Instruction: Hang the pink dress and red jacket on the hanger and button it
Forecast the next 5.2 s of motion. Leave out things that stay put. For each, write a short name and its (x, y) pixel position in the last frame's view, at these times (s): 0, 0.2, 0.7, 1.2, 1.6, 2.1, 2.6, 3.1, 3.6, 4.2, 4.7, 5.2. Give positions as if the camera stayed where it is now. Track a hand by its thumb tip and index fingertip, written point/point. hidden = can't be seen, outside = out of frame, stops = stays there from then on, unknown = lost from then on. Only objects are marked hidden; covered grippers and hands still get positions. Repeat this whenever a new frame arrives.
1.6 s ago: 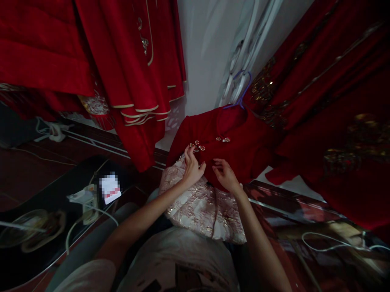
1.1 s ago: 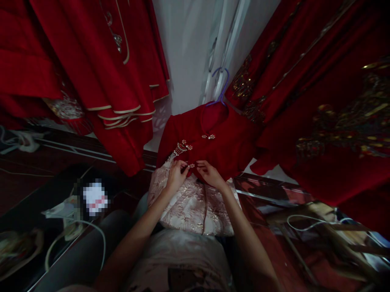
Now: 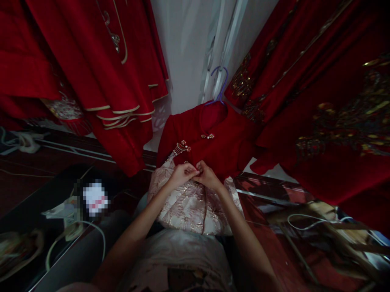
red jacket with jeweled clasps: (204, 146) (204, 146) (206, 146) (209, 148) (214, 148) (211, 145) (216, 125) (180, 151) stops
pink brocade dress: (193, 204) (193, 204) (193, 204) (193, 204) (193, 204) (193, 204) (193, 204) (199, 187) (198, 190) (199, 189) stops
left hand: (198, 170)/(196, 172) (189, 153)/(190, 155) (188, 149)/(189, 149) (210, 141)/(211, 137) (212, 139)/(212, 140) (186, 137)/(185, 140) (187, 117)/(189, 119) (180, 122)/(182, 122) (171, 141)/(170, 146) (208, 149)/(207, 152) (208, 151)/(208, 153) (193, 130)/(196, 132)
right hand: (192, 176)/(197, 169) (202, 174)/(206, 170) (202, 175)/(206, 171) (207, 185)/(211, 181) (212, 171)/(212, 168) (203, 129)/(218, 128) (244, 122)/(249, 128) (259, 129)/(255, 127) (249, 154)/(247, 155) (270, 142)/(268, 141) (274, 133)/(270, 133) (250, 121)/(247, 120)

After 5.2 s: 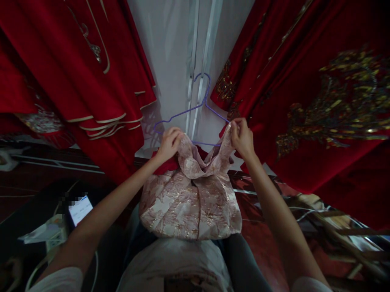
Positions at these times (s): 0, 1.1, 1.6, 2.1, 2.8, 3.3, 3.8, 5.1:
red jacket with jeweled clasps: (167, 165) (167, 165) (163, 158) (173, 140) (169, 142) (172, 138) (182, 138) (193, 146)
pink brocade dress: (193, 192) (193, 191) (193, 191) (193, 193) (191, 208) stops
right hand: (233, 123)/(231, 122) (232, 123)/(232, 123) (233, 123)/(232, 123) (233, 125)/(235, 126) (193, 121)/(189, 123) (189, 125)/(193, 126) (216, 129)/(215, 125) (189, 150)/(189, 152)

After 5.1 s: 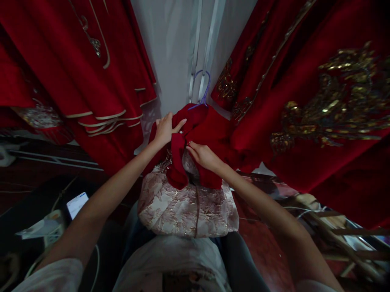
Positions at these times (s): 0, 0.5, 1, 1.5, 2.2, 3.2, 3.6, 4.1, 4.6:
left hand: (186, 123)/(177, 119) (198, 147)/(188, 132) (191, 142)/(191, 133) (191, 141)/(193, 134) (196, 141)/(195, 138) (174, 149)/(174, 144) (179, 151)/(173, 149) (175, 147)/(176, 147) (179, 151)/(177, 147)
right hand: (188, 148)/(188, 150) (204, 147)/(206, 135) (201, 148)/(202, 141) (198, 141)/(198, 135) (199, 137)/(197, 133) (207, 160)/(211, 153) (198, 168)/(202, 157) (179, 152)/(181, 146) (180, 148)/(182, 148)

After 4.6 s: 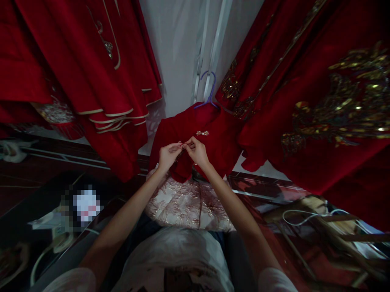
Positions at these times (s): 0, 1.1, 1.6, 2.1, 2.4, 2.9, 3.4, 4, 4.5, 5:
left hand: (183, 148)/(182, 145) (181, 163)/(177, 159) (187, 168)/(185, 166) (187, 171)/(185, 168) (186, 170)/(186, 167) (180, 165)/(181, 163) (189, 169)/(187, 169) (189, 163)/(186, 160) (185, 149)/(185, 149) (202, 142)/(200, 140)
right hand: (185, 145)/(186, 146) (198, 160)/(198, 159) (194, 168)/(196, 165) (189, 167)/(190, 165) (189, 167)/(190, 166) (198, 163)/(197, 162) (191, 169)/(193, 167) (195, 171)/(196, 169) (207, 176)/(204, 172) (214, 185)/(210, 181)

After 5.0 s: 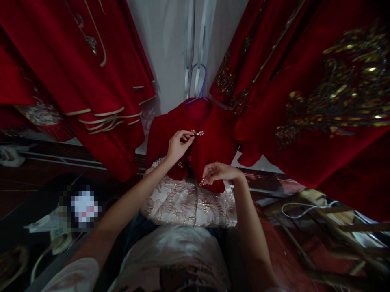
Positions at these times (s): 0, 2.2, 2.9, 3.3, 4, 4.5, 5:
red jacket with jeweled clasps: (194, 144) (195, 121) (154, 159) stops
pink brocade dress: (189, 201) (189, 201) (189, 183) stops
right hand: (207, 182)/(204, 178) (229, 113)/(236, 118) (240, 120)/(237, 119) (245, 135)/(244, 137) (254, 130)/(252, 132) (252, 123)/(250, 125) (230, 113)/(228, 114)

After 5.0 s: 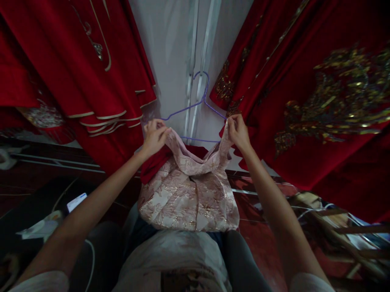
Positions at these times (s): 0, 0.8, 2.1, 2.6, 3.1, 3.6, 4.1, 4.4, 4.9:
red jacket with jeweled clasps: (155, 164) (155, 164) (146, 144) (173, 149) (173, 144) (173, 139) (183, 137) (189, 133) (194, 141)
right hand: (230, 119)/(228, 119) (232, 117)/(230, 119) (230, 118)/(230, 121) (226, 120)/(230, 127) (192, 131)/(194, 129) (189, 132)/(190, 134) (228, 118)/(231, 114) (256, 125)/(263, 121) (210, 121)/(214, 128)

